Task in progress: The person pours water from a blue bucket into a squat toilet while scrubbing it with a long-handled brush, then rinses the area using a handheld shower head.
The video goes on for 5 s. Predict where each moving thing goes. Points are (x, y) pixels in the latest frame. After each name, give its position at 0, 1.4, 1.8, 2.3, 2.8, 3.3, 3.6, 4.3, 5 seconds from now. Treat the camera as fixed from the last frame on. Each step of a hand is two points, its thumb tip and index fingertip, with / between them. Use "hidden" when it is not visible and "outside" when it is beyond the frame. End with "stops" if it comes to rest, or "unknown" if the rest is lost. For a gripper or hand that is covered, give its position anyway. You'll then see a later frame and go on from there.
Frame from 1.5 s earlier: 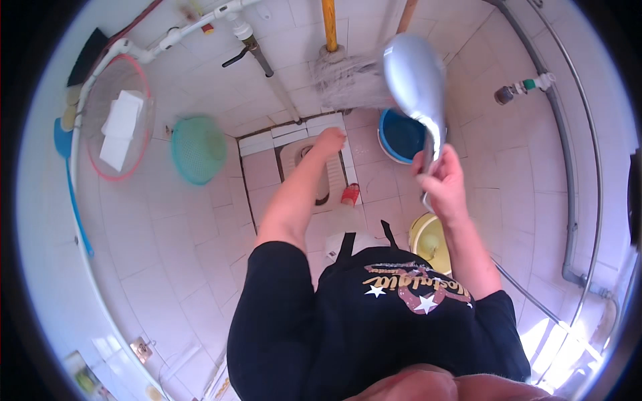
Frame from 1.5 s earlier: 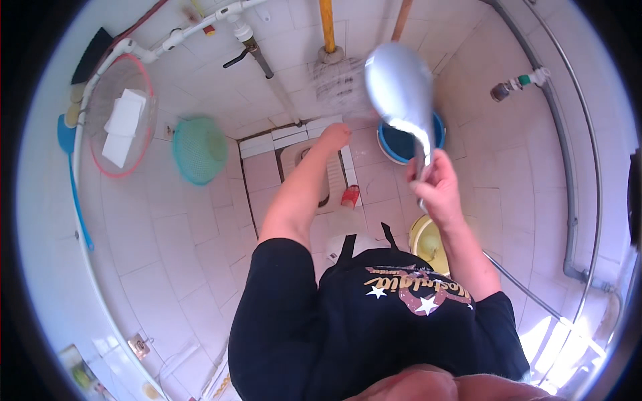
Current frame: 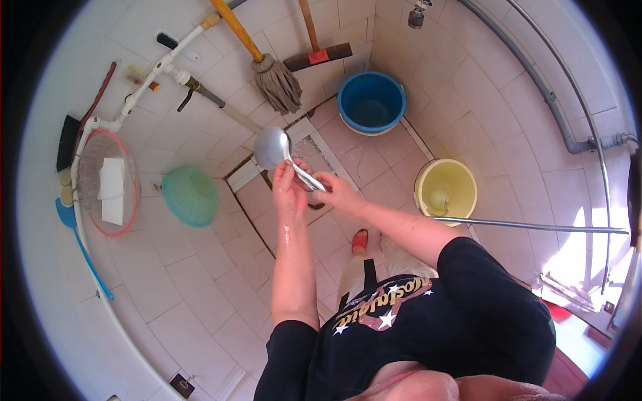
chrome handheld shower head: (281, 156) (399, 62) (425, 54) (414, 55) (397, 42) (413, 66) (423, 85) (407, 110) (392, 109)
left hand: (292, 166)/(293, 162) (387, 113)/(389, 114) (289, 291)/(292, 294) (301, 298)/(302, 296) (305, 299)/(308, 297) (302, 255)/(305, 251) (343, 184)/(350, 181) (366, 188)/(370, 189) (397, 164)/(396, 164)
right hand: (321, 187)/(318, 175) (419, 110)/(424, 105) (433, 100)/(438, 97) (428, 99)/(433, 95) (418, 88)/(423, 82) (435, 109)/(439, 106) (439, 138)/(444, 134) (435, 167)/(440, 161) (425, 158)/(429, 151)

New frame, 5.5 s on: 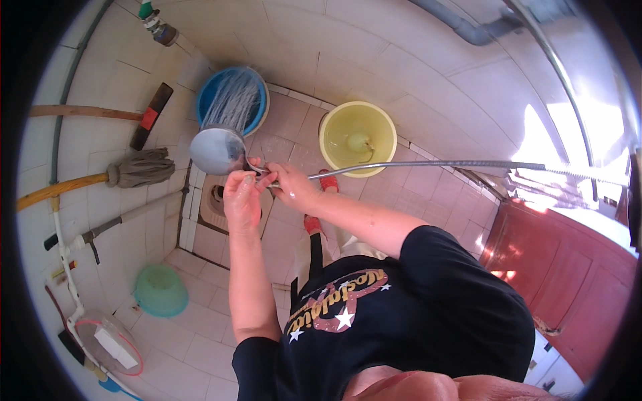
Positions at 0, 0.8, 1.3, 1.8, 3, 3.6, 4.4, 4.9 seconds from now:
chrome handheld shower head: (229, 155) (234, 135) (234, 141) (243, 141) (226, 148) (242, 139) (206, 126) (156, 107)
yellow plastic bucket: (358, 139) (358, 139) (358, 139) (358, 139) (341, 134) (373, 164) (323, 142) (235, 143)
pale green water scoop: (359, 143) (360, 142) (355, 153) (376, 199) hidden hidden hidden (362, 176)
left hand: (250, 178)/(252, 177) (248, 149)/(251, 148) (246, 156)/(249, 155) (254, 155)/(256, 156) (237, 161)/(240, 160) (252, 149)/(254, 148) (224, 137)/(227, 135) (174, 131)/(181, 128)
right hand: (279, 187)/(274, 170) (372, 166)/(374, 166) (369, 165)/(373, 165) (387, 208)/(389, 210) (338, 180)/(336, 174) (360, 155)/(364, 150) (326, 182)/(325, 174) (267, 182)/(265, 176)

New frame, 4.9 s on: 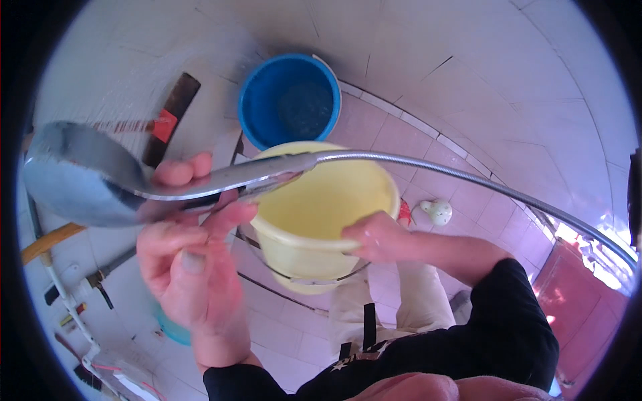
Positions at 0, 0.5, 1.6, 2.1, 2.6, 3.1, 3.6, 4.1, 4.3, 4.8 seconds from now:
chrome handheld shower head: (110, 185) (129, 208) (399, 201) (431, 179) (426, 178) (417, 181) (413, 194) (407, 184) (411, 184) (414, 178)
yellow plastic bucket: (319, 213) (255, 168) (438, 169) (429, 158) stops
pale green water scoop: (438, 212) (438, 212) (438, 212) (438, 212) (451, 218) (450, 231) (443, 187) (417, 152) (406, 163) (406, 163)
left hand: (179, 259)/(197, 239) (183, 310)/(195, 288) (404, 224)/(411, 222) (434, 194)/(439, 193) (427, 194)/(434, 192) (416, 191)/(421, 190) (414, 221)/(424, 218) (415, 199)/(421, 196) (420, 197)/(426, 196) (426, 193)/(429, 193)
right hand: (352, 248)/(349, 239) (294, 146)/(289, 142) (411, 210)/(411, 207) (411, 227)/(411, 225) (431, 220)/(432, 219) (462, 247)/(460, 242) (469, 204)/(463, 199) (423, 163)/(421, 164) (433, 178)/(430, 177) (461, 245)/(461, 240)

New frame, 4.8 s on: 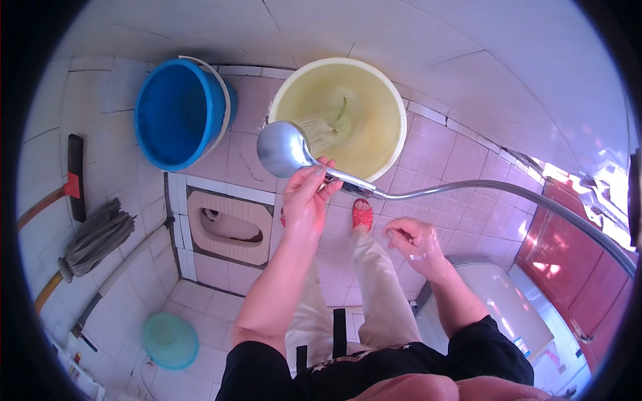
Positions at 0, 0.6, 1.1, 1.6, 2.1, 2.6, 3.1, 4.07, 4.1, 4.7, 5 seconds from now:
chrome handheld shower head: (293, 155) (401, 125) (427, 158) (500, 151) (560, 209) (549, 214) (526, 250) (524, 267) (524, 268) (533, 238) (552, 235)
left hand: (318, 171)/(321, 169) (350, 204)/(355, 203) (279, 236)/(287, 231) (241, 326)/(244, 324) (258, 353)/(258, 353) (267, 363)/(268, 364) (249, 345)/(249, 345) (243, 342)/(240, 344) (242, 341)/(240, 343) (241, 332)/(239, 332) (240, 334)/(236, 335)
right hand: (394, 230)/(393, 223) (408, 193)/(410, 183) (430, 220)/(435, 218) (484, 243)/(493, 248) (529, 294)/(539, 292) (532, 283)/(541, 280) (520, 308)/(531, 303) unknown

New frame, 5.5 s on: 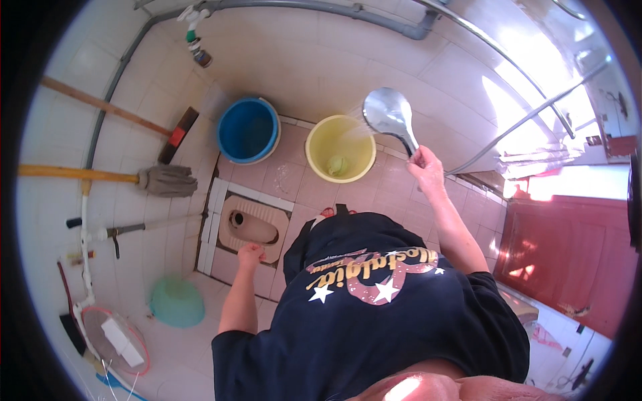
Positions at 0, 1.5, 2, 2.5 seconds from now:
chrome handheld shower head: (391, 117) (451, 88) (357, 64) (452, 111)
left hand: (262, 249)/(260, 250) (255, 242)/(255, 244) (255, 239)/(255, 243) (284, 189)/(284, 188)
right hand: (410, 165)/(416, 163) (415, 131)/(425, 129) (372, 121)/(380, 117) (445, 158)/(451, 158)

